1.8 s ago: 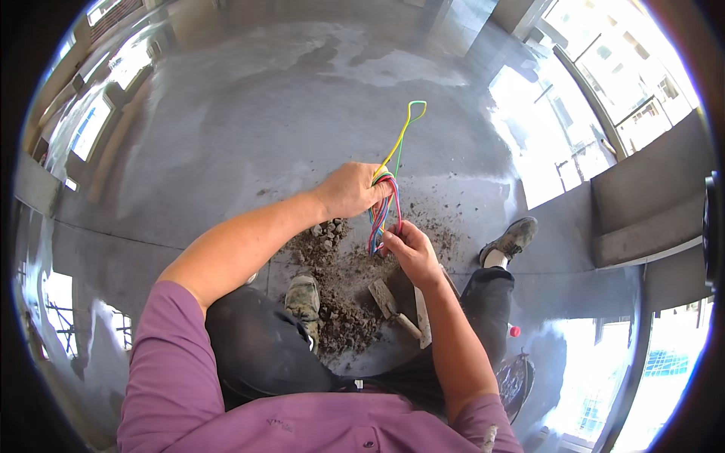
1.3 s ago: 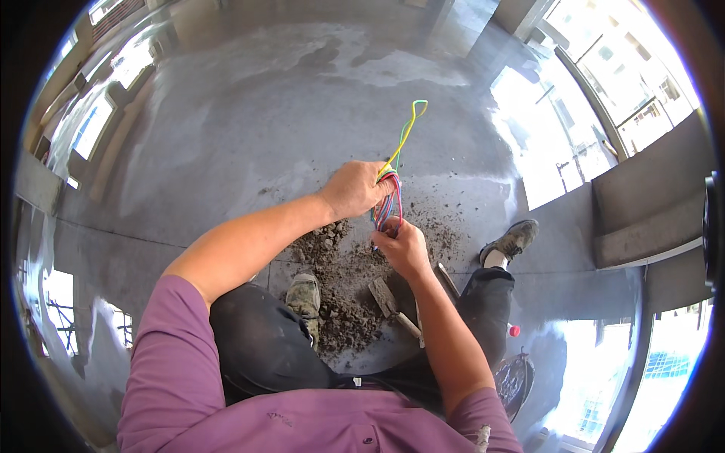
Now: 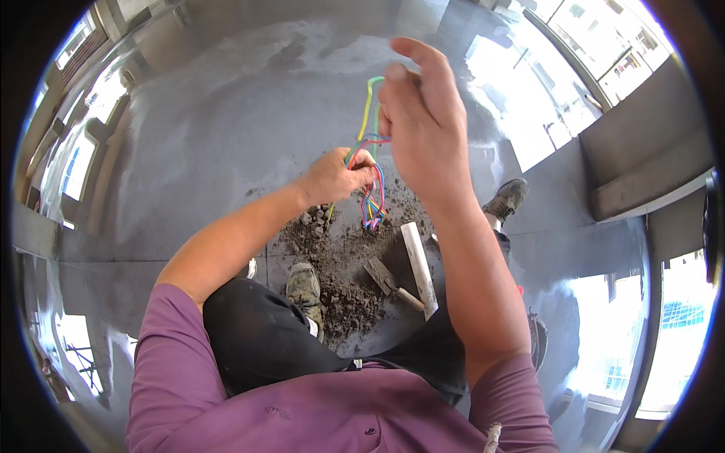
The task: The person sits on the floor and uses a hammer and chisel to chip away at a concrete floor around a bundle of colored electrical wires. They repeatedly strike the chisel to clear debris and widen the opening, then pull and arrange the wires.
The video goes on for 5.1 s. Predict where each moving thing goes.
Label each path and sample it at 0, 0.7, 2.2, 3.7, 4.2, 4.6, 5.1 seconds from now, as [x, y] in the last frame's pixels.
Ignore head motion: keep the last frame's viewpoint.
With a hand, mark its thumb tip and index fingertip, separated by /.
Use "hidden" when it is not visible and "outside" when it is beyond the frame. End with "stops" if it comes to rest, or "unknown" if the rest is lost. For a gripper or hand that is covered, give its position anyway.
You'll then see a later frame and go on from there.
bundle of colored electrical wires: [369, 159] [349, 153] [347, 169] [339, 163] [338, 173] [314, 182] [319, 138]
left hand: [378, 176]/[372, 181] [362, 150]/[351, 161] [332, 132]/[335, 141] [300, 125]/[294, 123] [207, 140]/[208, 134] [250, 198]/[249, 179] [334, 219]/[329, 210]
right hand: [389, 77]/[394, 55] [388, 196]/[391, 185] [435, 171]/[422, 186] [396, 214]/[390, 207] [396, 221]/[392, 219] [328, 241]/[355, 210] [335, 207]/[350, 174]

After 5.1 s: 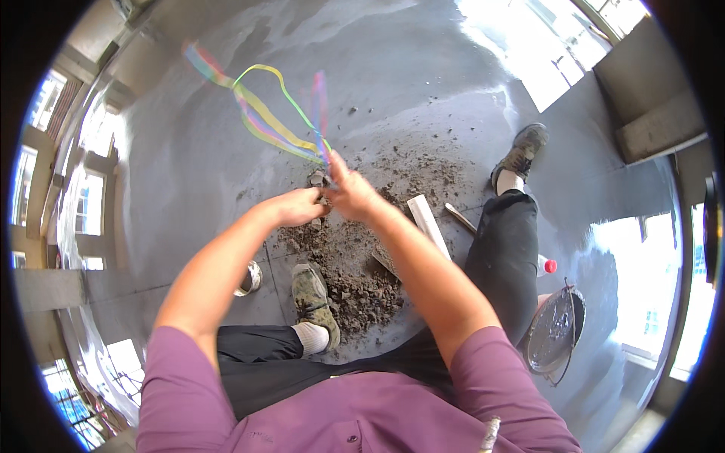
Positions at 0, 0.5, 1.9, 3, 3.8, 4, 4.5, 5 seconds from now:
bundle of colored electrical wires: [289, 125] [408, 131] [389, 123] stops
wooden-handled trowel: [385, 263] [385, 263] [385, 263] [407, 224] [394, 233] [387, 245] [364, 268] [369, 298]
left hand: [327, 211]/[323, 199] [382, 228]/[374, 206] [385, 275]/[385, 259] [247, 251]/[252, 228] [265, 296]/[273, 282] [261, 301]/[275, 295] [234, 310]/[256, 321] [253, 299]/[270, 311]
right hand: [326, 195]/[338, 154] [396, 142]/[413, 136] [421, 232]/[434, 218] [408, 241]/[421, 243] [391, 255]/[402, 257] [390, 263]/[398, 262] [370, 281]/[380, 279] [394, 273]/[403, 265]

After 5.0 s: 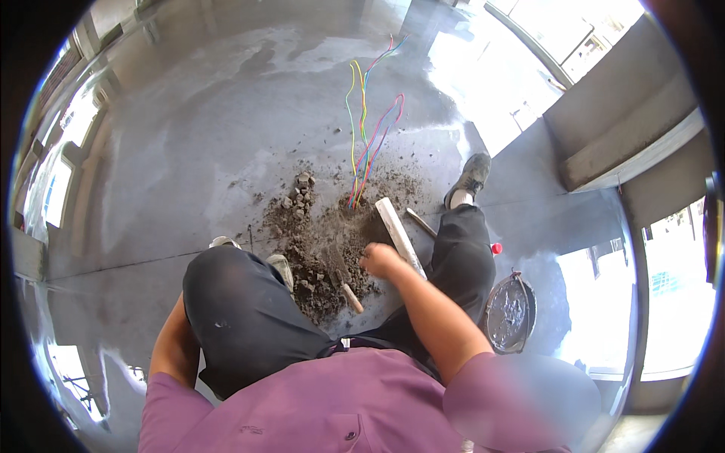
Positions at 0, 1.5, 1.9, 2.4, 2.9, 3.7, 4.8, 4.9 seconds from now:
metal chisel: [421, 223] [383, 234] [363, 229] [357, 204] [348, 204] [349, 208] stops
left hand: [243, 260]/[255, 276] [306, 189]/[312, 181] [333, 220]/[341, 204] [365, 219]/[362, 212] [352, 211]/[350, 210] [349, 213]/[350, 212] [351, 217]/[350, 216] [355, 216]/[355, 214]
right hand: [361, 261]/[368, 257] [373, 210]/[372, 215] [367, 243]/[366, 245] [389, 200]/[386, 207] [397, 258]/[409, 250] [384, 259]/[387, 257] [441, 300]/[437, 302] [454, 310]/[453, 311]

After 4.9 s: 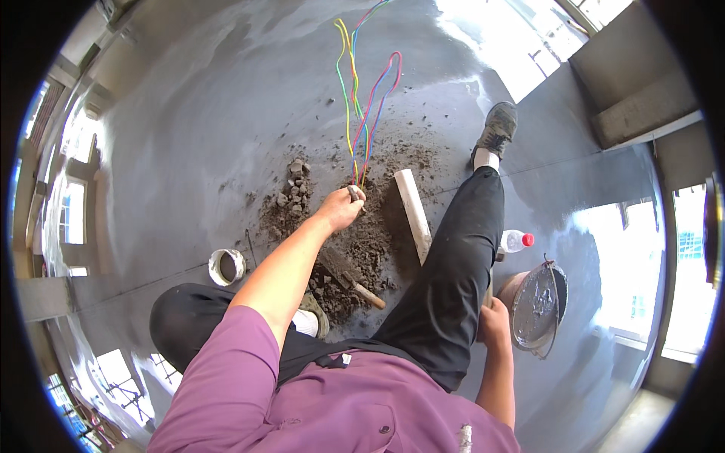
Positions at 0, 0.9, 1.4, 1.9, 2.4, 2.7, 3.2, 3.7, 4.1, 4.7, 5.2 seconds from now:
metal chisel: [355, 196] [380, 208] [373, 212] [381, 212] [374, 213] [373, 214] [379, 237] [318, 194] [327, 206] [328, 202] [337, 206]
wooden-handled hammer: [491, 277] [407, 197] [404, 206] [420, 209] [400, 213] [399, 214] [417, 210] [431, 203] [431, 199] [380, 151] [306, 181]
left hand: [359, 204]/[359, 201] [385, 212]/[384, 206] [389, 219]/[384, 210] [388, 217]/[384, 210] [386, 218]/[382, 210] [385, 218]/[382, 211] [386, 244]/[383, 237] [328, 188]/[328, 190] [332, 198]/[333, 202] [336, 196]/[335, 200] [340, 197]/[340, 201]
right hand: [477, 305]/[477, 305] [405, 231]/[411, 240] [410, 234]/[414, 248] [410, 236]/[416, 243] [402, 241]/[410, 244] [398, 243]/[408, 246] [416, 239]/[418, 255] [426, 232]/[423, 248] [429, 227]/[424, 246] [383, 189]/[395, 190] [346, 188]/[346, 179]

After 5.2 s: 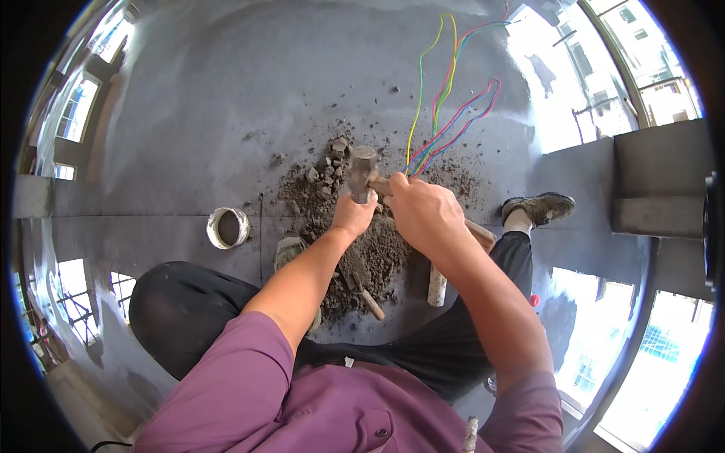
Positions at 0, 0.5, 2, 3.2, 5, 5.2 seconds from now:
metal chisel: [368, 202] hidden [356, 192] [353, 184] [364, 192] [367, 201]
wooden-handled hammer: [364, 176] [367, 172] [423, 187] [443, 217] [444, 223] [372, 253]
left hand: [376, 195]/[372, 198] [378, 193]/[374, 193] [365, 189]/[366, 194] [363, 175]/[362, 176] [377, 188]/[373, 189] [381, 197]/[377, 191]
right hand: [405, 201]/[408, 191] [393, 202]/[405, 191] [435, 221]/[445, 216] [445, 251]/[448, 242] [435, 253]/[447, 241] [389, 267]/[398, 263]

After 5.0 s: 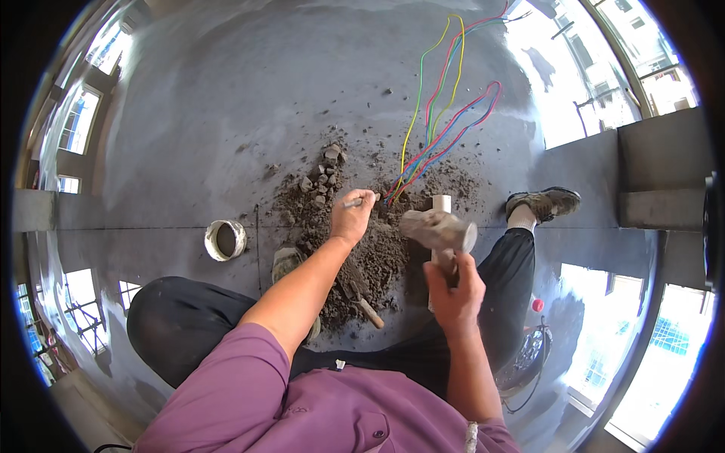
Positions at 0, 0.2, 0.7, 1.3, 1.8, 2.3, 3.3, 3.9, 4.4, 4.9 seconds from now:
metal chisel: [360, 200] [362, 209] [363, 205] [364, 204] [363, 205] [348, 192] hidden [382, 174] [361, 166] [383, 164]
wooden-handled hammer: [438, 232] [365, 265] [343, 287] [347, 239] [340, 242] [344, 256] [396, 162] [399, 150] [441, 190] [449, 190]
left hand: [372, 196]/[369, 197] [377, 205]/[373, 199] [375, 202]/[373, 195] [373, 203]/[372, 193] [372, 203]/[369, 193] [358, 189]/[359, 185] [393, 183]/[393, 181] [391, 177]/[390, 174] [370, 172]/[374, 171] [391, 174]/[392, 172]
right hand: [429, 263]/[442, 250] [383, 279]/[392, 274] [372, 290]/[375, 277] [381, 262]/[385, 263] [373, 256]/[380, 254] [371, 273]/[379, 268] [413, 197]/[427, 201] [407, 185]/[423, 194] [448, 221]/[457, 234] [458, 221]/[463, 235]

